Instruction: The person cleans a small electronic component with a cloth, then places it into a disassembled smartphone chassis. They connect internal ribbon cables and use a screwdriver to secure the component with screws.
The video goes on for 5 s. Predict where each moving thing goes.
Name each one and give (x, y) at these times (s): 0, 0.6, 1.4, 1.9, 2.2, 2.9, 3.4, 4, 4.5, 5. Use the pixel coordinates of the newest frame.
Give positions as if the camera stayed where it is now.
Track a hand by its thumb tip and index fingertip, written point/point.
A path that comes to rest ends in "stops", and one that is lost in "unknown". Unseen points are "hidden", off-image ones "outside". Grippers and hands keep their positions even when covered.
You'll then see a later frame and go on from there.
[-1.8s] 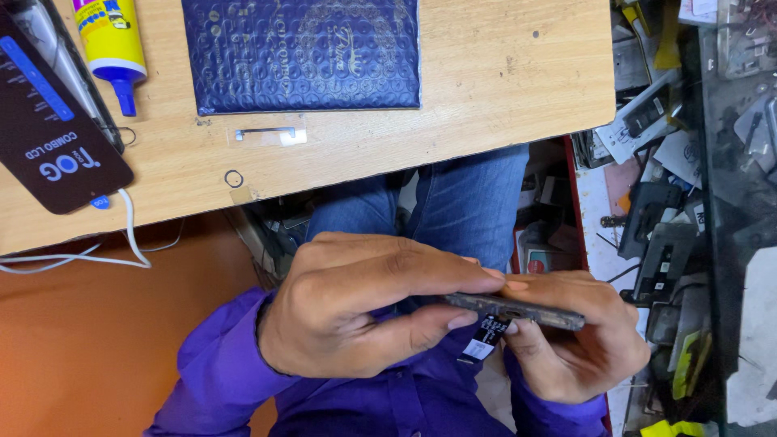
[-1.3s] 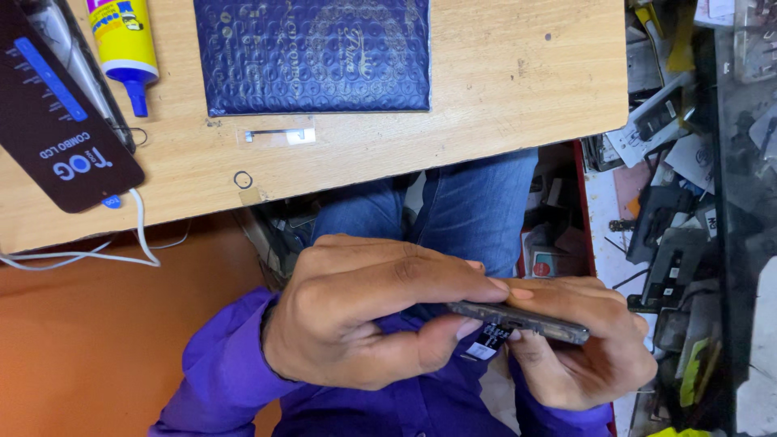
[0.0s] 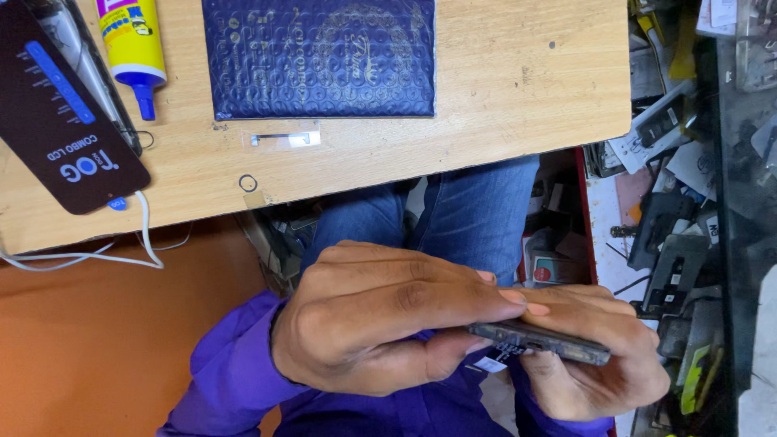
open smartphone chassis with battery: (534, 340) (526, 339) (452, 246) (361, 11) (357, 15) (341, 28) stops
small phone circuit board: hidden hidden outside outside outside outside (291, 87) (407, 208) (430, 174) (412, 101)
left hand: (480, 336)/(507, 295) (474, 330)/(490, 296) (359, 270)/(376, 246) (185, 56)/outside (230, 69)/outside (218, 61)/outside (222, 204)/(114, 103) (398, 236)/(398, 178) (410, 200)/(410, 152) (399, 128)/(396, 107)
right hand: (522, 330)/(552, 300) (510, 324)/(543, 303) (522, 233)/(505, 209) outside outside outside (296, 153)/outside (450, 295)/(515, 269) (551, 289)/(554, 293) (643, 338)/(651, 336)

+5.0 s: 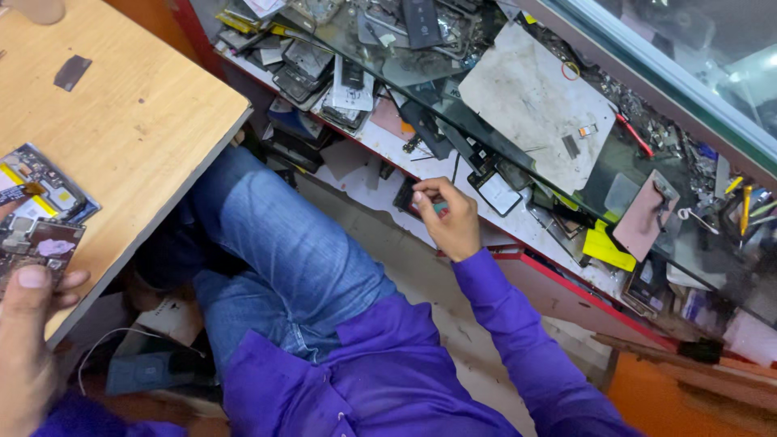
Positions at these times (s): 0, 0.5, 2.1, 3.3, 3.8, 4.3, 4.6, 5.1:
small phone circuit board: (34, 251) outside outside outside outside outside outside outside
blue cleaning cloth: outside outside hidden (135, 222) (150, 220) (153, 209) (160, 209) (186, 206)
left hand: (38, 274)/(56, 260) outside outside outside (6, 275)/outside (19, 274)/outside (3, 283)/outside outside
right hand: (418, 195)/(420, 189) (62, 229)/(48, 216) unknown

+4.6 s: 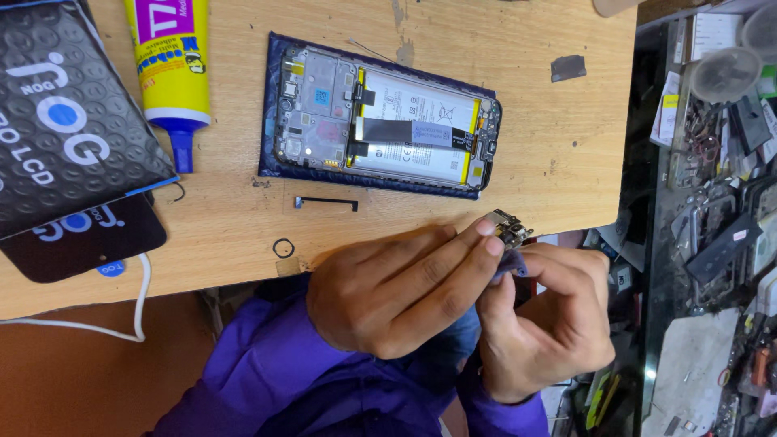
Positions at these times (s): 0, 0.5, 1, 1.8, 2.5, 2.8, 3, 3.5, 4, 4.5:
small phone circuit board: (506, 229) (508, 239) (506, 248) (471, 251) (457, 233) (456, 235) (453, 239) (465, 237) (449, 243) (468, 231)
blue cleaning cloth: (511, 263) (514, 273) (506, 275) (540, 266) (468, 244) (464, 251) (487, 265) (500, 268) (513, 266) (514, 267)
left hand: (467, 280)/(486, 238) (468, 284)/(488, 250) (464, 277)/(490, 246) (460, 247)/(462, 228) (456, 237)/(454, 222) (455, 240)/(450, 222) stops
right hand: (497, 251)/(519, 251) (504, 263)/(507, 270) (482, 260)/(517, 268) (601, 265)/(585, 231) (470, 229)/(504, 231) (466, 232)/(482, 238) (476, 240)/(484, 243) (470, 236)/(490, 241) (509, 240)/(529, 246) (475, 231)/(497, 238)

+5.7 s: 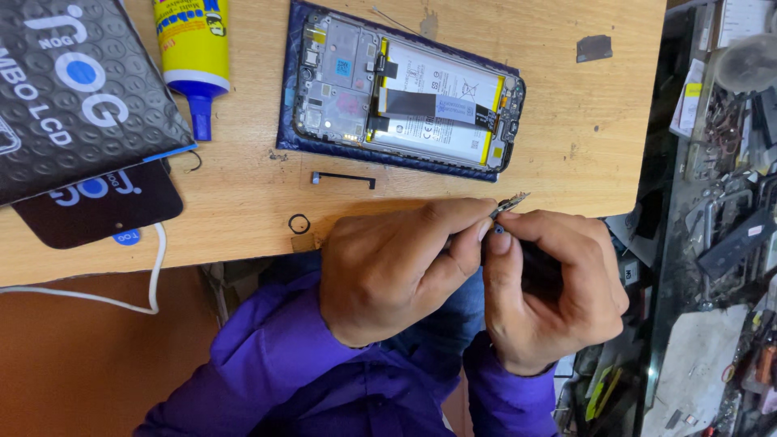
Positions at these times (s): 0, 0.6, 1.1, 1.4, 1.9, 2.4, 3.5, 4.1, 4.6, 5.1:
small phone circuit board: (503, 206) (496, 205) (495, 205) (501, 204) (508, 205) (510, 207) (515, 219) (528, 280) (560, 310) (595, 341)
blue cleaning cloth: (534, 261) (524, 260) (528, 260) (537, 262) (546, 260) (548, 260) (542, 267) (530, 271) (479, 266) (672, 127)
left hand: (483, 224)/(486, 199) (478, 223)/(481, 197) (473, 218)/(475, 205) (471, 219)/(483, 197) (479, 239)/(486, 205) (475, 233)/(486, 201) (485, 221)/(500, 208) (511, 261)/(508, 248) outside/(580, 401) (563, 336)/(569, 290)
right hand: (503, 213)/(517, 220) (497, 215)/(513, 218) (499, 221)/(516, 213) (499, 230)/(515, 225) (508, 234)/(519, 232) (504, 229)/(517, 233) (503, 233)/(522, 225) (519, 259)/(541, 247) (494, 268)/(511, 264) (728, 176)/outside

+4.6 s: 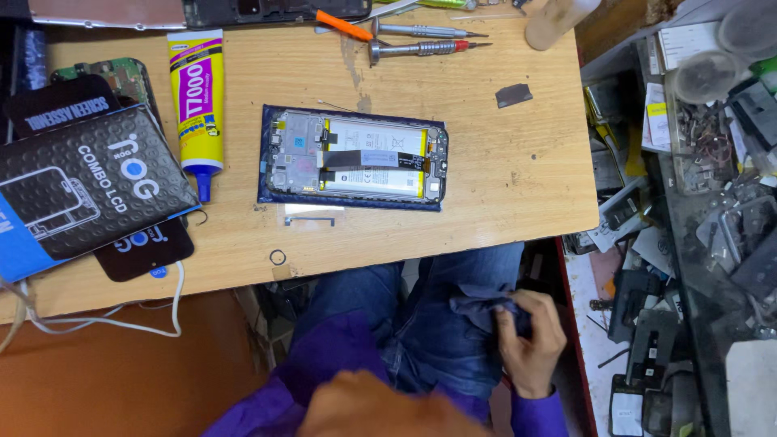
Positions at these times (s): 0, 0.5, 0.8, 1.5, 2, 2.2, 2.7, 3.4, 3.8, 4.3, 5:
small phone circuit board: (463, 288) (489, 305) (481, 306) (463, 306) (480, 351) (482, 375) (443, 126) (249, 143) (256, 150) (268, 143) (264, 156)
blue cleaning cloth: (488, 306) (522, 156) (299, 121) stops
left hand: (477, 374)/(481, 352) (445, 296)/(472, 274) (437, 315)/(464, 275) (410, 320)/(418, 230) (445, 348)/(439, 331) (439, 367)/(438, 346) (357, 196)/(282, 144) (390, 183)/(378, 205) (394, 180)/(380, 204) (348, 228)/(303, 188) (280, 195)/(241, 184)
right hand: (505, 306)/(518, 299) (573, 168)/(612, 127) (527, 263)/(555, 228) (529, 266)/(526, 233) (544, 368)/(503, 340) (544, 385)/(507, 357) (445, 199)/(474, 99) (267, 179)/(236, 104) (281, 184)/(237, 111) (297, 174)/(248, 100) (277, 154)/(247, 108)

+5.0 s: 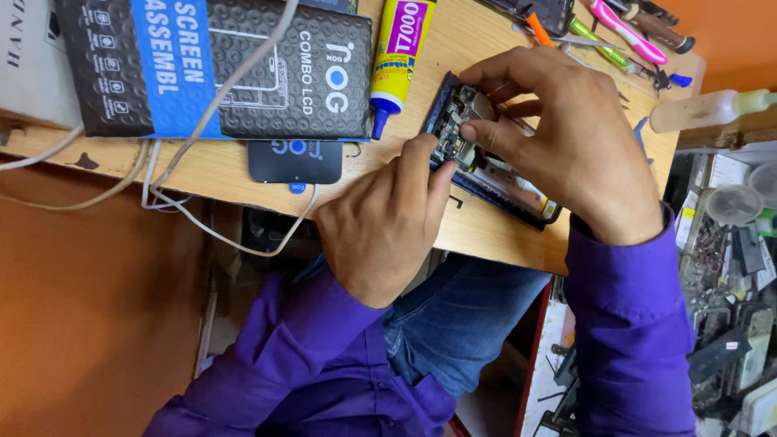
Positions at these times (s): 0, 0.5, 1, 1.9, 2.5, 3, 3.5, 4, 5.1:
left hand: (452, 169)/(427, 142) (439, 189)/(451, 156) (441, 183)/(449, 157) (459, 181)/(468, 143) (459, 177)/(466, 137) (455, 178)/(467, 139) (457, 181)/(469, 142) (454, 176)/(468, 140) (457, 186)/(468, 149)
right hand: (469, 130)/(471, 74) (465, 129)/(468, 74) (465, 137)/(474, 112) (542, 149)/(513, 124) (517, 169)/(497, 122) (502, 175)/(494, 132) (520, 182)/(511, 149) (510, 169)/(495, 131) (495, 186)/(486, 158)

